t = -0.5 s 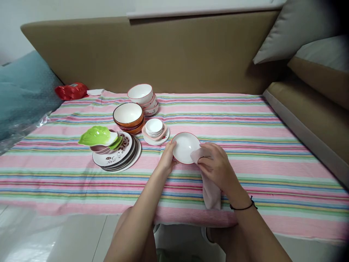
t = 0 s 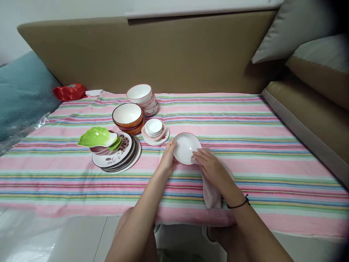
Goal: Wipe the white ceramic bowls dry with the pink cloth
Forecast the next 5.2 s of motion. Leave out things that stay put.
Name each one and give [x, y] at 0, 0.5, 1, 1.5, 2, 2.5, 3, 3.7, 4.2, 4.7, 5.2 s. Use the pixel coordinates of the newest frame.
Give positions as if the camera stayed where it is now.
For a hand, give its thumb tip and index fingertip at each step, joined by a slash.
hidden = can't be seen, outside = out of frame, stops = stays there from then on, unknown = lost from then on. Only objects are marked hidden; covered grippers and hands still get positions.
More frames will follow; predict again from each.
pink cloth: [214, 178] [201, 180] [199, 184] [188, 179] [210, 162] [209, 150] [207, 157] [201, 158] stops
left hand: [178, 141]/[179, 139] [182, 144]/[180, 138] [184, 146]/[183, 139] [181, 142]/[181, 138] [179, 141]/[179, 138] [178, 141]/[178, 139] [182, 141]/[181, 137] stops
right hand: [201, 162]/[190, 159] [194, 158]/[188, 156] [188, 165]/[181, 159] [188, 159]/[183, 155] [232, 139]/[225, 145] [202, 159]/[199, 160] [188, 165]/[183, 164] [175, 177]/[175, 169] [179, 177]/[178, 161] [183, 181]/[180, 160] [189, 167]/[182, 169]

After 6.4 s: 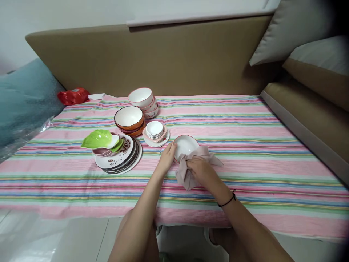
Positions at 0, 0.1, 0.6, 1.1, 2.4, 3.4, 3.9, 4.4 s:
right hand: [186, 166]/[183, 168] [188, 165]/[183, 166] [188, 163]/[184, 164] [186, 166]/[182, 159] [184, 166]/[177, 157] [185, 165]/[181, 151] stops

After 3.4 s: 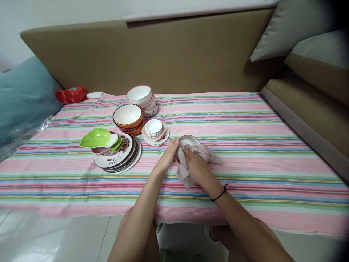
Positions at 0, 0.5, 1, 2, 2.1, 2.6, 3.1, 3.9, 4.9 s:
right hand: [185, 163]/[181, 149] [186, 163]/[182, 150] [186, 163]/[182, 150] [185, 162]/[182, 145] [184, 163]/[180, 146] [182, 165]/[175, 153] [188, 161]/[185, 147] [183, 162]/[176, 156] [185, 162]/[183, 162]

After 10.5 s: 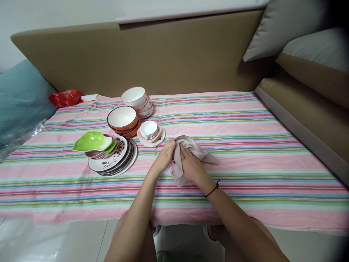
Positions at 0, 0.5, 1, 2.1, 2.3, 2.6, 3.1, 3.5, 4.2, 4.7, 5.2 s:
right hand: [178, 166]/[177, 147] [177, 167]/[168, 157] [181, 169]/[175, 163] [181, 170]/[173, 157] [182, 166]/[174, 149] [179, 164]/[177, 147] [178, 164]/[175, 148] [180, 164]/[176, 147] [179, 165]/[176, 148] [182, 171]/[177, 159] [183, 174]/[174, 164]

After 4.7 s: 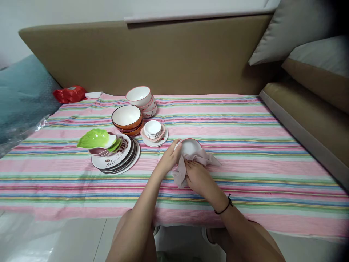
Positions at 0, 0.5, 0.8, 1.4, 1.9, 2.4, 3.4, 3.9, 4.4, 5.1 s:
white ceramic bowl with red rim: [190, 148] [190, 149] [189, 148] [188, 150] [187, 149] [188, 146] [182, 147] stops
pink cloth: [191, 162] [192, 163] [191, 163] [189, 164] [188, 164] [187, 163] [182, 164] stops
left hand: [182, 144]/[184, 140] [181, 143]/[184, 140] [181, 144]/[183, 140] [180, 143]/[182, 140] [178, 143]/[180, 139] [182, 146]/[180, 143] [175, 143]/[174, 142] [174, 145]/[174, 141] [174, 144]/[170, 140] [178, 146]/[173, 139]
right hand: [185, 172]/[180, 160] [186, 175]/[177, 164] [188, 173]/[181, 162] [188, 175]/[183, 159] [177, 173]/[167, 161] [183, 160]/[176, 157] [174, 162]/[167, 158] [168, 161]/[170, 154] unknown

